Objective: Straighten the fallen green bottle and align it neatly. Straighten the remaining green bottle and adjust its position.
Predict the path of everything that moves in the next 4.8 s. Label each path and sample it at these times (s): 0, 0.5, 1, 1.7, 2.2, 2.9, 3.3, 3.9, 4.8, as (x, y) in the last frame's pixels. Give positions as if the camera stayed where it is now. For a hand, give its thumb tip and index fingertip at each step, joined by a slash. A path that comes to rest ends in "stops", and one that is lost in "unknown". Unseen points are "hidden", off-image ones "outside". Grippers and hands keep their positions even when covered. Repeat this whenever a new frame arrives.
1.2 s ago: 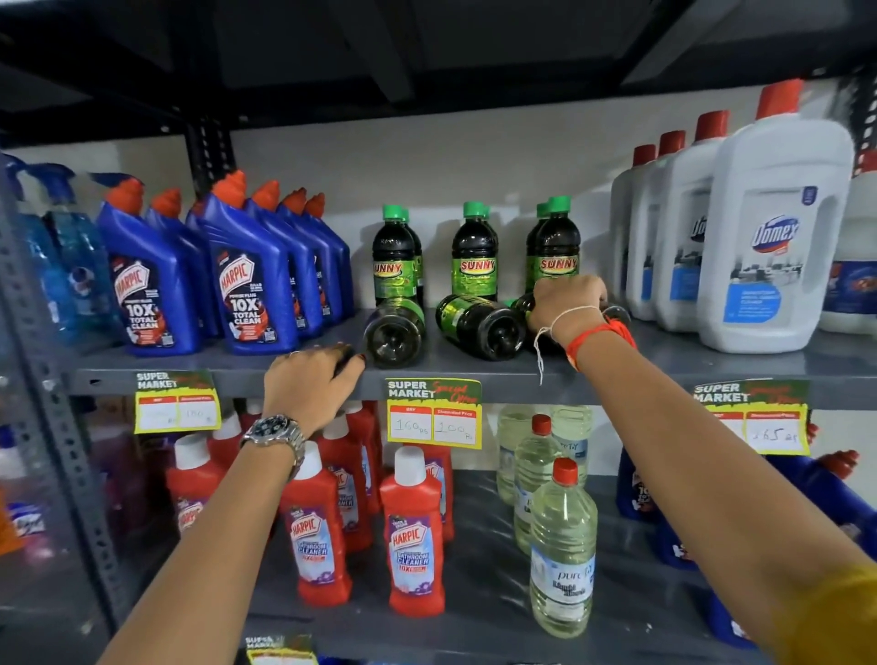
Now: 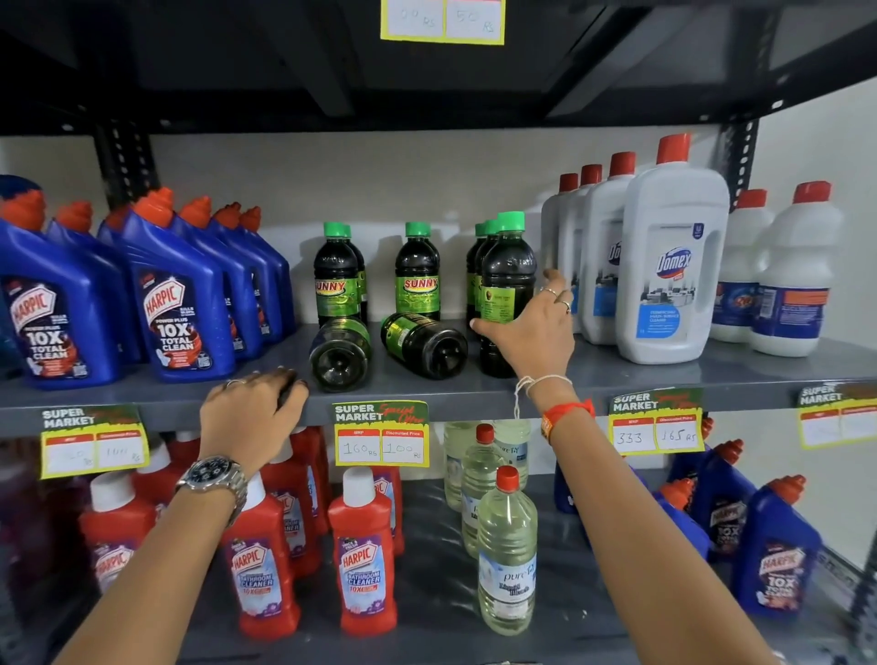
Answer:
dark Sunny bottle with green cap and label: (423, 343) (423, 343) (423, 343) (423, 343) (409, 343) (393, 297) (395, 298) (402, 297) (395, 293)
left hand: (298, 380)/(293, 384) (298, 383)/(291, 380) (296, 385)/(290, 390) (301, 387)/(291, 391) (300, 389)/(284, 383) (300, 388)/(285, 381) (300, 389)/(284, 382) (301, 388)/(284, 383) (289, 390)/(273, 373)
right hand: (469, 322)/(545, 275) (463, 326)/(545, 303) (470, 330)/(547, 305) (410, 274)/(439, 236) (394, 341)/(417, 320) (364, 312)/(418, 271) (355, 321)/(436, 273) (373, 325)/(442, 284) (318, 312)/(349, 280)

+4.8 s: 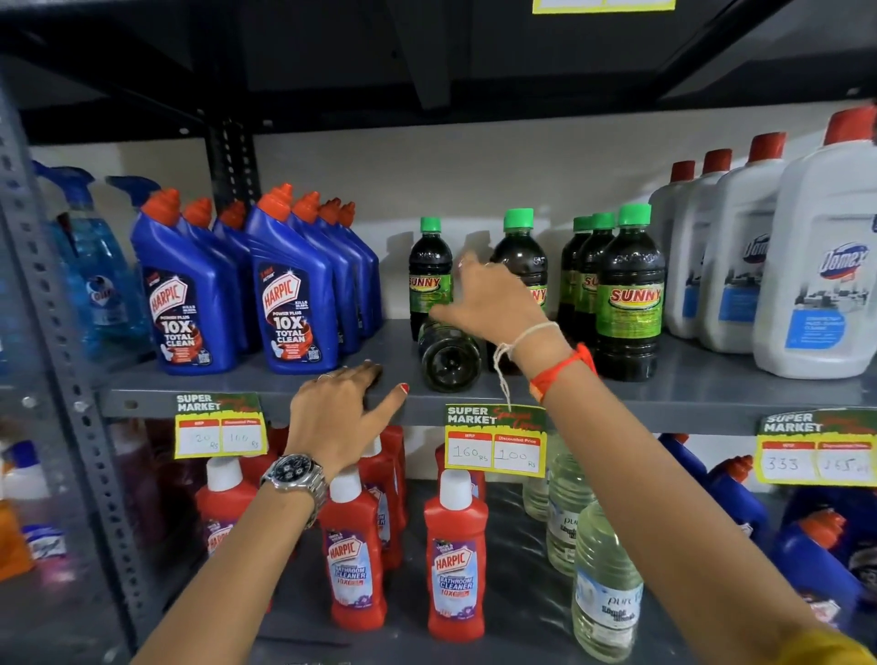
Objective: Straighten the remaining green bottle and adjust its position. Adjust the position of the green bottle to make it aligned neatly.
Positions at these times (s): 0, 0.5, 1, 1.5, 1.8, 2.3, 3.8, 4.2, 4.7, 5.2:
dark Sunny bottle with green cap and label: (449, 351) (446, 352) (426, 276) (422, 297) stops
left hand: (405, 388)/(379, 369) (395, 391)/(374, 383) (396, 389)/(377, 378) (395, 392)/(376, 380) (397, 392)/(376, 382) (397, 391)/(377, 382) (426, 359)/(410, 326) (430, 355)/(407, 324) (431, 350)/(387, 316) (422, 383)/(389, 384)
right hand: (431, 309)/(459, 276) (404, 346)/(432, 327) (398, 287)/(449, 238) (386, 324)/(458, 272) (408, 322)/(448, 286) (406, 331)/(448, 296) (497, 353)/(538, 322) (495, 349)/(546, 312) (547, 334)/(573, 312) (601, 350)/(670, 311)

